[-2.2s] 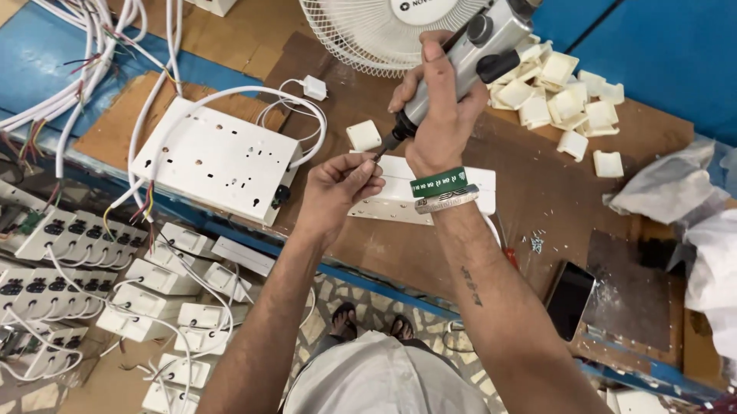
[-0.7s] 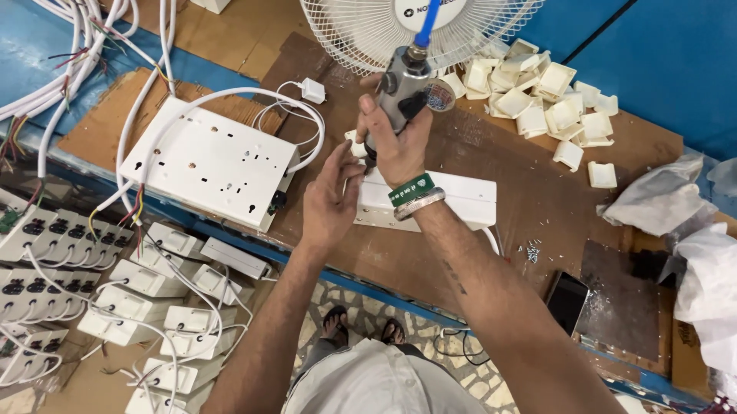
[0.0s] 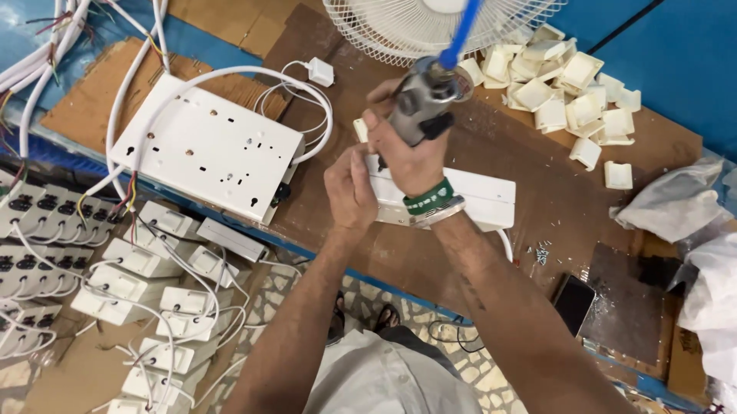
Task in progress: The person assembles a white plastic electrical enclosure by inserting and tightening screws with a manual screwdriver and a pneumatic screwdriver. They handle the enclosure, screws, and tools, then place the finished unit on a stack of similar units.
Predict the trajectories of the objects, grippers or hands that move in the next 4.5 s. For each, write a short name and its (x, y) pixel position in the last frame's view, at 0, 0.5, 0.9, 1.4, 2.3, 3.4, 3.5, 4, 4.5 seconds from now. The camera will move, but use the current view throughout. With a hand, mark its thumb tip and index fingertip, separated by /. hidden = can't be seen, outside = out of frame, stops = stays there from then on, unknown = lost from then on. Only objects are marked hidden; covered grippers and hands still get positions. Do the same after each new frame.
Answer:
grey pneumatic screwdriver with blue hose: (419, 106) (434, 106) (435, 105) (438, 117) (433, 104) (432, 124) (430, 114) (421, 128) (427, 126)
left hand: (355, 155)/(378, 150) (361, 158)/(376, 150) (361, 156)/(377, 150) (359, 155)/(377, 151) (355, 154)/(376, 151) (379, 163)/(390, 152) (396, 174)/(392, 158) (399, 169)/(394, 163) (399, 168)/(395, 160)
right hand: (369, 112)/(374, 97) (380, 116)/(392, 100) (383, 118)/(393, 105) (385, 126)/(397, 98) (389, 112)/(392, 90) (391, 107)/(389, 102) (388, 103)/(385, 103) (368, 125)/(370, 125) (369, 128)/(375, 130)

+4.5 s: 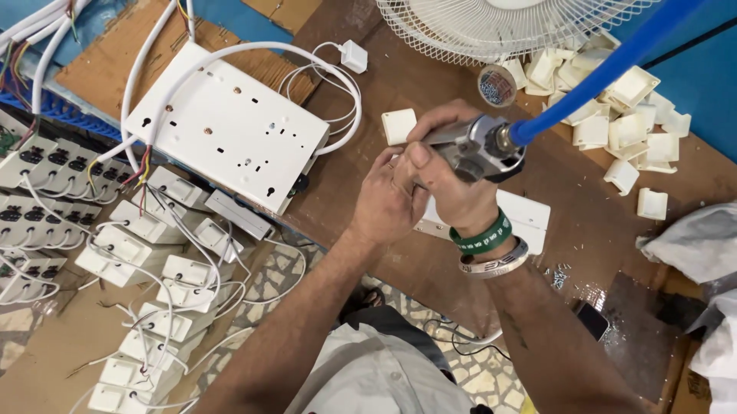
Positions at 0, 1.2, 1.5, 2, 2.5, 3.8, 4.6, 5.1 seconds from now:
grey pneumatic screwdriver with blue hose: (472, 149) (485, 148) (477, 144) (530, 171) (703, 158) (578, 234) stops
red-handled manual screwdriver: hidden hidden hidden hidden hidden (525, 302) (543, 193) (505, 168)
left hand: (426, 180)/(422, 170) (431, 178)/(416, 165) (435, 176)/(414, 167) (434, 178)/(418, 147) (423, 188)/(414, 175) (447, 229)/(427, 166) (421, 192)/(420, 183) (433, 199)/(419, 162)
right hand: (406, 140)/(411, 142) (444, 134)/(441, 130) (434, 131)/(435, 131) (506, 121)/(517, 101) (589, 77)/(617, 44) (522, 289)/(534, 282) (569, 211)/(570, 194) (582, 183)/(551, 154)

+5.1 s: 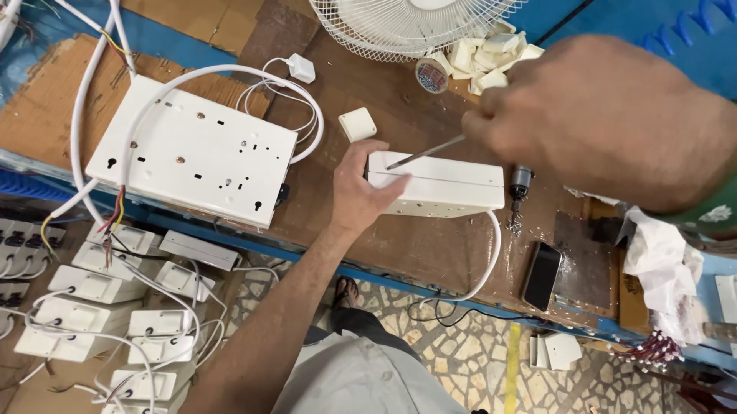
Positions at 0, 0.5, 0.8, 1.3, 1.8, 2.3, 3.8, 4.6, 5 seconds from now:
red-handled manual screwdriver: (472, 136) (458, 148) (449, 145) (463, 122) (452, 118) (464, 106) (502, 140) (491, 148) (499, 142)
left hand: (403, 181)/(385, 150) (408, 175)/(384, 152) (407, 168)/(402, 160) (401, 184)/(397, 162) (404, 210)/(391, 152) (406, 175)/(401, 153) (417, 182)/(424, 172) (411, 178)/(418, 173) (408, 179)/(415, 170)
right hand: (533, 135)/(506, 118) (517, 154)/(539, 153) (484, 148)/(505, 137) (523, 51)/(529, 115) (586, 15)/(519, 103) (576, 79)/(535, 34) (648, 87)/(562, 107) (566, 107)/(534, 123) (619, 78)/(541, 84)

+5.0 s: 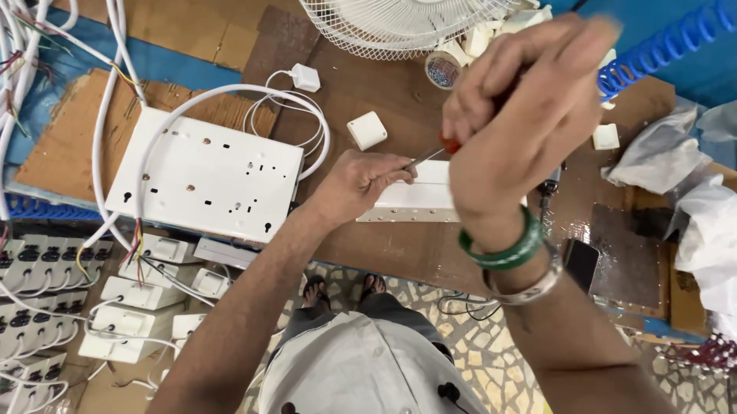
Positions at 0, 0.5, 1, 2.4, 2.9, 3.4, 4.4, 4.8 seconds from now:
white electrical enclosure with cable: (430, 192) (432, 190) (434, 192) (437, 191) (440, 194) (444, 194) stops
red-handled manual screwdriver: (454, 141) (462, 127) (464, 126) (438, 145) (449, 136) (456, 137) (458, 152) (453, 148)
right hand: (572, 57)/(499, 71) (584, 42)/(512, 72) (559, 24)/(510, 65) (502, 42)/(496, 99) (480, 43)/(496, 95) (521, 13)/(514, 80) (501, 75)/(508, 114) (506, 67)/(472, 68)

